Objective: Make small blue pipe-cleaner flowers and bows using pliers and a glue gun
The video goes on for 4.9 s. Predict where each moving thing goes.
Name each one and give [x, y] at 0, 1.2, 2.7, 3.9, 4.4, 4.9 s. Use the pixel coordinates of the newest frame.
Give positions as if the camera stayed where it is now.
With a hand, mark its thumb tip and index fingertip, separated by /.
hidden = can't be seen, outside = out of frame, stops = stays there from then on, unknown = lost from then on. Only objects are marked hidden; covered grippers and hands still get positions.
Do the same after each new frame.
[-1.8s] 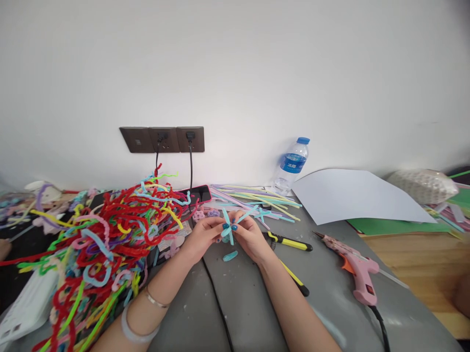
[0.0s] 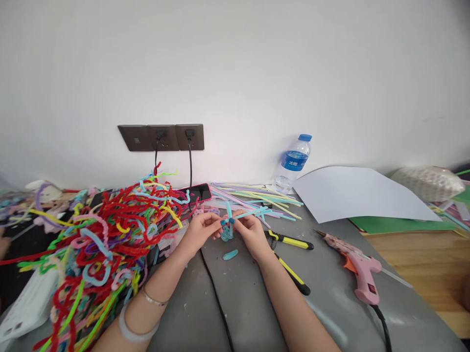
right hand: [231, 218]/[230, 221] [233, 216]/[232, 219] [230, 223]/[229, 206] [231, 221]/[231, 210] [232, 218]/[231, 213] [230, 218]/[229, 214]

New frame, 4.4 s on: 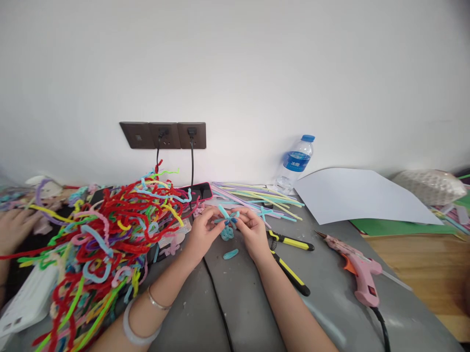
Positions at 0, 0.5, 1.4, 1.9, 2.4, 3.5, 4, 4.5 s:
left hand: [226, 220]/[226, 218] [228, 220]/[223, 218] [224, 221]/[221, 220] [224, 220]/[219, 216] [223, 218]/[219, 212] [221, 221]/[222, 220] [219, 219]/[220, 223] [219, 221]/[217, 230]
right hand: [233, 217]/[232, 212] [231, 218]/[230, 213] [233, 217]/[232, 216] [230, 218]/[229, 217] [228, 220]/[227, 223] [228, 220]/[229, 225] [233, 216]/[235, 223] [233, 215]/[236, 222]

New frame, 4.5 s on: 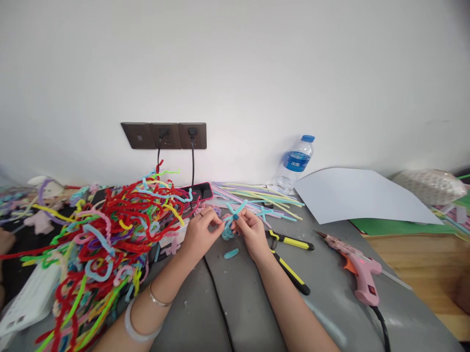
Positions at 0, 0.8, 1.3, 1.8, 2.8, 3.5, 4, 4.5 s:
left hand: [220, 221]/[218, 229] [225, 219]/[223, 217] [227, 219]/[222, 219] [227, 217]/[226, 214] [228, 221]/[222, 216] [228, 222]/[220, 218] [231, 227]/[231, 217] [231, 223]/[228, 219]
right hand: [234, 215]/[237, 222] [232, 216]/[231, 213] [231, 217]/[230, 219] [234, 215]/[230, 215] [233, 216]/[231, 219] [242, 211]/[246, 208] [238, 212]/[237, 206] [239, 213]/[236, 203]

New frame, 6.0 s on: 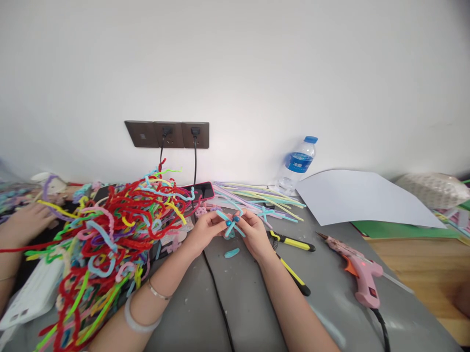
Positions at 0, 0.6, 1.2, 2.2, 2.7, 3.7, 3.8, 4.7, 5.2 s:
light blue pipe cleaner: [231, 223] [230, 221] [233, 216] [229, 220] [237, 222] [247, 273] [248, 275] [251, 274] [249, 244]
left hand: [234, 223]/[232, 220] [231, 218]/[229, 220] [230, 220]/[230, 216] [232, 223]/[228, 223] [226, 224]/[228, 225] [233, 250]/[226, 254] [233, 250]/[226, 256] [235, 243]/[227, 253] [249, 249]/[246, 253]
right hand: [235, 217]/[235, 218] [230, 218]/[230, 219] [235, 215]/[233, 218] [230, 218]/[230, 222] [239, 222]/[240, 228] [247, 275]/[256, 286] [247, 276]/[255, 286] [250, 273]/[256, 282] [249, 246]/[252, 251]

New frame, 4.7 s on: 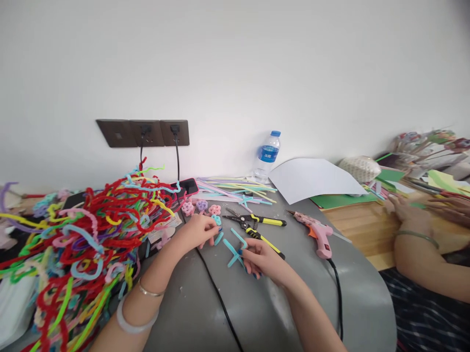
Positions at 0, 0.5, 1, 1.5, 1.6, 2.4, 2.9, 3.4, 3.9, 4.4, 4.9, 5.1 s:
light blue pipe cleaner: [238, 252] [233, 226] [231, 223] [233, 223] [235, 229] [230, 224] [227, 228] [220, 219] [222, 215] [222, 223] [218, 219] [217, 220]
left hand: [221, 229]/[215, 239] [233, 230]/[231, 235] [233, 225]/[231, 229] [229, 226]/[221, 231] [231, 232]/[223, 235] [224, 215]/[221, 217] [221, 214]/[218, 215] [222, 212]/[220, 215] [224, 211]/[221, 212] [223, 223]/[223, 228] [214, 205]/[216, 203] [215, 206]/[218, 208]
right hand: [236, 251]/[243, 258] [233, 226]/[237, 232] [230, 228]/[230, 227] [240, 215]/[240, 220] [240, 215]/[240, 219] [241, 219]/[238, 224] [253, 218]/[259, 205] [221, 219]/[222, 222] [227, 217]/[225, 222] [225, 221]/[224, 225] [225, 220]/[222, 222] [223, 223]/[219, 226]

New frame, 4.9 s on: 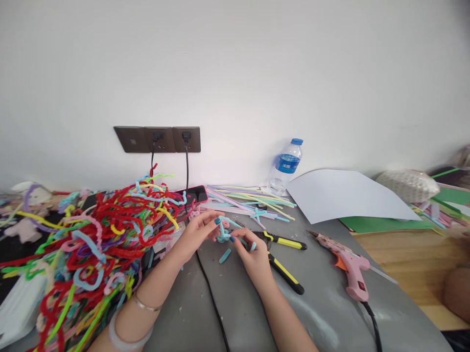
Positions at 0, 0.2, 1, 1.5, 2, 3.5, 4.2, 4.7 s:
light blue pipe cleaner: [225, 236] [224, 236] [224, 241] [227, 237] [233, 235] [237, 235] [239, 240] [241, 238]
left hand: [222, 221]/[225, 217] [223, 221]/[226, 223] [224, 229]/[223, 235] [227, 233]/[230, 216] [227, 232]/[233, 217] [222, 220]/[226, 208] [233, 237]/[230, 238] [235, 242]/[234, 235]
right hand: [233, 237]/[230, 239] [231, 240]/[226, 243] [229, 241]/[225, 243] [231, 238]/[231, 242] [235, 236]/[233, 225] [240, 232]/[235, 226] [241, 236]/[235, 235] [239, 237]/[236, 232]

